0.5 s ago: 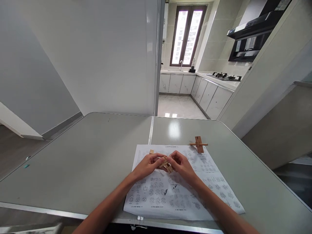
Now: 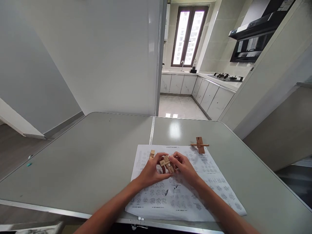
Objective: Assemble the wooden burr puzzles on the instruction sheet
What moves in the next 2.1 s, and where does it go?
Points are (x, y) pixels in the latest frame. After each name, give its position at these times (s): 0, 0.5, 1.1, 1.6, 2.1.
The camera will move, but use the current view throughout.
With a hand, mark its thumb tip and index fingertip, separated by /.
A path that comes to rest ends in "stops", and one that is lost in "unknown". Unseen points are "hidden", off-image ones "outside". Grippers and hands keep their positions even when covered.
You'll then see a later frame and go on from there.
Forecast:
partly assembled light wooden burr puzzle: (166, 164) (152, 146) (154, 149) stops
notched light wooden puzzle piece: (152, 155) (156, 158) (160, 163) (167, 159) (165, 153)
left hand: (173, 176)/(169, 157) (157, 149)/(153, 142) (159, 150)/(158, 147) (162, 155)/(156, 142) (164, 157)/(157, 143)
right hand: (170, 156)/(174, 163) (170, 155)/(168, 158) (162, 170)/(161, 156) (167, 160)/(164, 158) (170, 155)/(165, 151)

